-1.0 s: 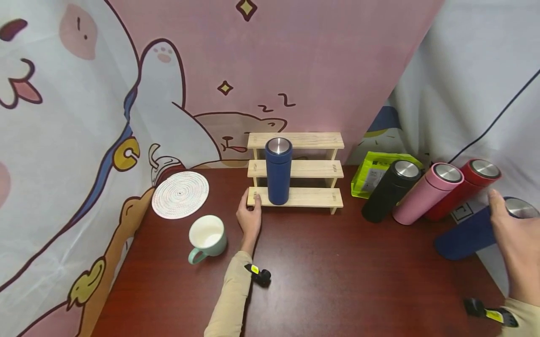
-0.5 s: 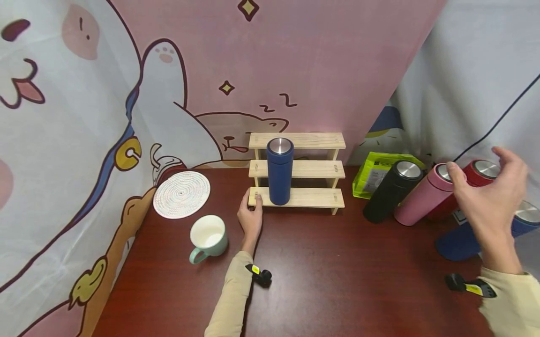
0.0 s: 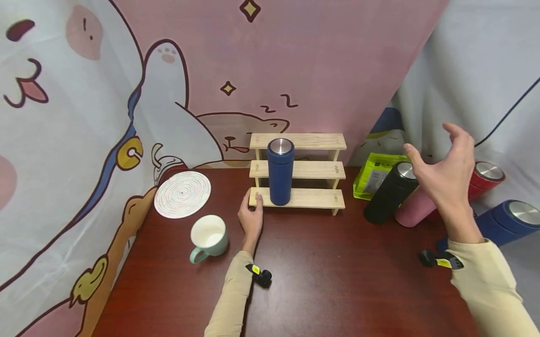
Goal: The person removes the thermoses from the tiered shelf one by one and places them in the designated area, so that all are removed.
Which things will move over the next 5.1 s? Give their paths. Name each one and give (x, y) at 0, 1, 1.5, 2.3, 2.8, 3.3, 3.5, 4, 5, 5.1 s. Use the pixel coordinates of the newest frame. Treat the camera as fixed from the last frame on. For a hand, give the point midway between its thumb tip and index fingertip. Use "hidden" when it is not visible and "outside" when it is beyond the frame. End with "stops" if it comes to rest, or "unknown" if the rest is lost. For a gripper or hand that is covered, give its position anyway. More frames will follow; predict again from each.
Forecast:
dark blue thermos with steel lid: (280, 173) (280, 173) (280, 173) (280, 174) (282, 173) (293, 179) (298, 182) (316, 187) (352, 203) (356, 205)
right hand: (434, 135) (344, 127) (312, 135) (285, 149) (289, 152) (303, 157) (309, 160) (328, 165) (367, 181) (373, 184)

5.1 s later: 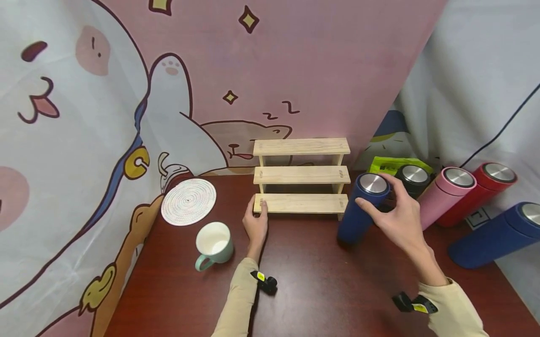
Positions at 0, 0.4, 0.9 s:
dark blue thermos with steel lid: (361, 210) (383, 218) (409, 226)
right hand: (376, 188) (402, 197) (430, 205)

